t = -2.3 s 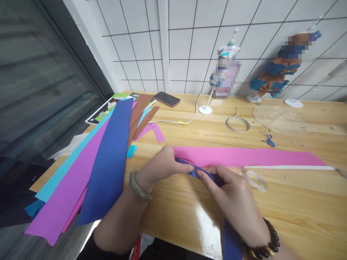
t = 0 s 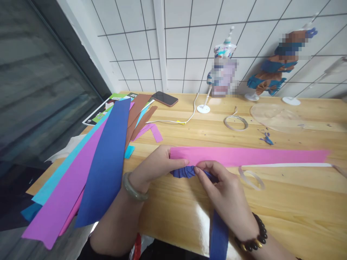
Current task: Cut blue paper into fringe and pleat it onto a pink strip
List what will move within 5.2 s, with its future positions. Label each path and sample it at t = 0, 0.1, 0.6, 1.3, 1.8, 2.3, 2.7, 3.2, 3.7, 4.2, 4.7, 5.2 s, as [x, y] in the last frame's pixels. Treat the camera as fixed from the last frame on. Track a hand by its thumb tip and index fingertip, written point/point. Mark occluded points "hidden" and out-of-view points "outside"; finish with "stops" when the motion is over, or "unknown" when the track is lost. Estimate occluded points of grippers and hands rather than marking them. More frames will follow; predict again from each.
long pink paper strip with tape: [247, 157] [246, 157] [247, 156] [247, 157] [249, 161] [249, 159] [248, 164] [247, 168] [248, 164] [250, 163] [251, 169] [251, 167]
pleated blue paper strip: [211, 178] [212, 178] [210, 178] [210, 180] [212, 184] [214, 185] [213, 185] [212, 185] [212, 185] [214, 187] [217, 193] [198, 195]
left hand: [190, 162]/[191, 165] [190, 163]/[191, 165] [193, 168]/[192, 169] [192, 172]/[192, 174] [189, 171]/[193, 173] [190, 172]/[190, 168] [193, 172]/[193, 166] [194, 176]/[193, 171] [199, 182]/[199, 172] [194, 178]/[201, 173] [193, 184]/[200, 178] [192, 182]/[204, 170]
right hand: [198, 171]/[196, 170] [197, 171]/[196, 170] [196, 171]/[195, 168] [198, 174]/[196, 171] [199, 179]/[196, 173] [202, 180]/[200, 172] [203, 184]/[202, 185] [198, 181]/[199, 186] [196, 181]/[197, 187] [199, 183]/[200, 193] [214, 197]/[209, 192] [205, 210]/[198, 214]

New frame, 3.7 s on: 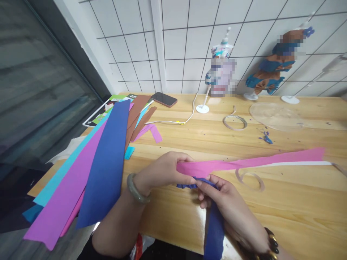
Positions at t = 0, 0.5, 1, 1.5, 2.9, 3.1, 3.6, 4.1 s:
pleated blue paper strip: [211, 185] [213, 186] [216, 192] [197, 195] [216, 194] stops
left hand: [198, 181]/[199, 171] [193, 178]/[200, 172] [192, 184]/[199, 178] [191, 182]/[203, 170] [197, 184]/[201, 174] [197, 187]/[200, 178] [199, 186]/[202, 175] [199, 184]/[202, 175]
right hand: [196, 181]/[197, 187] [199, 182]/[200, 193] [214, 197]/[208, 191] [204, 209]/[197, 213] [208, 196]/[197, 186] [208, 192]/[199, 184] [208, 191]/[199, 187] [206, 192]/[201, 189]

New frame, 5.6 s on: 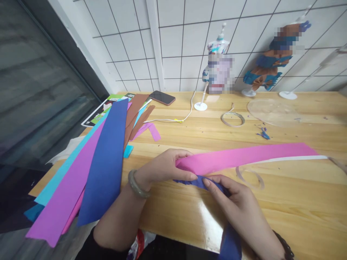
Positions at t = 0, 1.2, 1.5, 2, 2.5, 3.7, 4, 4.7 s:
pleated blue paper strip: [215, 186] [211, 183] [211, 182] [212, 184] [206, 183] [202, 186] [203, 187] [199, 187]
left hand: [197, 178]/[203, 163] [195, 175]/[203, 164] [198, 174]/[203, 165] [198, 174]/[201, 166] [197, 172]/[203, 165] [198, 183]/[201, 171] [197, 184]/[203, 171] [196, 181]/[201, 174]
right hand: [206, 182]/[199, 178] [200, 180]/[198, 182] [201, 179]/[198, 181] [202, 181]/[203, 188] [201, 181]/[208, 197] [210, 196]/[203, 190] [211, 197]/[206, 188] [207, 195]/[198, 188]

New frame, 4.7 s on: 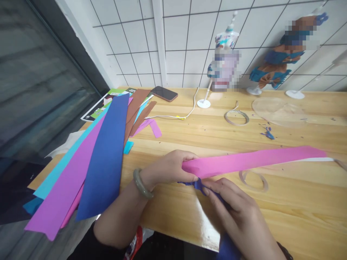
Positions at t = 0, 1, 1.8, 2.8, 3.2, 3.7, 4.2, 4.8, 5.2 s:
pleated blue paper strip: [201, 186] [212, 186] [206, 182] [214, 185] [214, 185] [206, 185] [204, 185] [208, 184] [214, 186]
left hand: [198, 180]/[203, 173] [198, 179]/[203, 173] [196, 176]/[206, 164] [201, 178]/[200, 179] [197, 177]/[198, 179] [200, 179]/[203, 175] [201, 179]/[204, 177] stops
right hand: [209, 194]/[199, 187] [207, 183]/[204, 181] [212, 185]/[208, 182] [205, 181]/[203, 185] [210, 185]/[204, 183] [212, 186]/[205, 182] [211, 186]/[201, 184] [214, 184]/[209, 183] [209, 188]/[213, 186]

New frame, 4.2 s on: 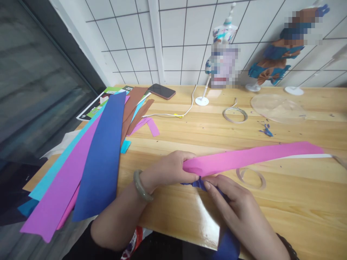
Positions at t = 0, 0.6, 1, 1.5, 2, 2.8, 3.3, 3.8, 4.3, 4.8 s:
pleated blue paper strip: [202, 184] [205, 183] [211, 185] [211, 187] [207, 185] [206, 185] [209, 185] [204, 187] [204, 187] [208, 186]
left hand: [198, 178]/[201, 176] [198, 179]/[203, 175] [200, 179]/[203, 175] [201, 179]/[205, 175] [201, 181]/[205, 175] [200, 181]/[206, 171] [202, 183]/[207, 171] [203, 184]/[207, 169] [202, 183]/[207, 167] [201, 182]/[208, 166]
right hand: [208, 185]/[198, 183] [212, 183]/[207, 182] [206, 187]/[211, 184] [203, 185]/[211, 168] [214, 187]/[214, 179] [211, 186]/[207, 186] [209, 188]/[207, 184] [212, 188]/[206, 185] [209, 192]/[203, 192] [207, 187]/[204, 189]

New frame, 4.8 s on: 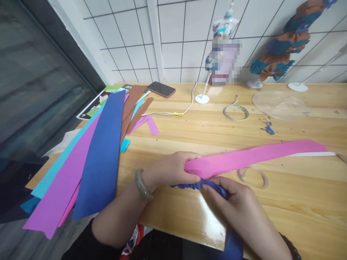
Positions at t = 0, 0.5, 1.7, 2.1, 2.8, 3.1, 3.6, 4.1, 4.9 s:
pleated blue paper strip: [208, 184] [202, 186] [208, 185] [204, 185] [207, 184] [206, 186] [211, 188] [215, 186] [208, 187]
left hand: [200, 180]/[208, 165] [201, 182]/[209, 165] [204, 180]/[209, 170] [202, 178]/[208, 166] [202, 177]/[212, 161] [203, 178]/[213, 163] [215, 189]/[213, 174] [211, 189]/[210, 174] [208, 185]/[211, 169]
right hand: [206, 186]/[204, 188] [209, 191]/[206, 191] [205, 183]/[207, 188] [209, 185]/[210, 187] [209, 179]/[211, 192] [208, 182]/[216, 197] [208, 183]/[216, 200] [223, 198]/[221, 186] [218, 201]/[214, 194]

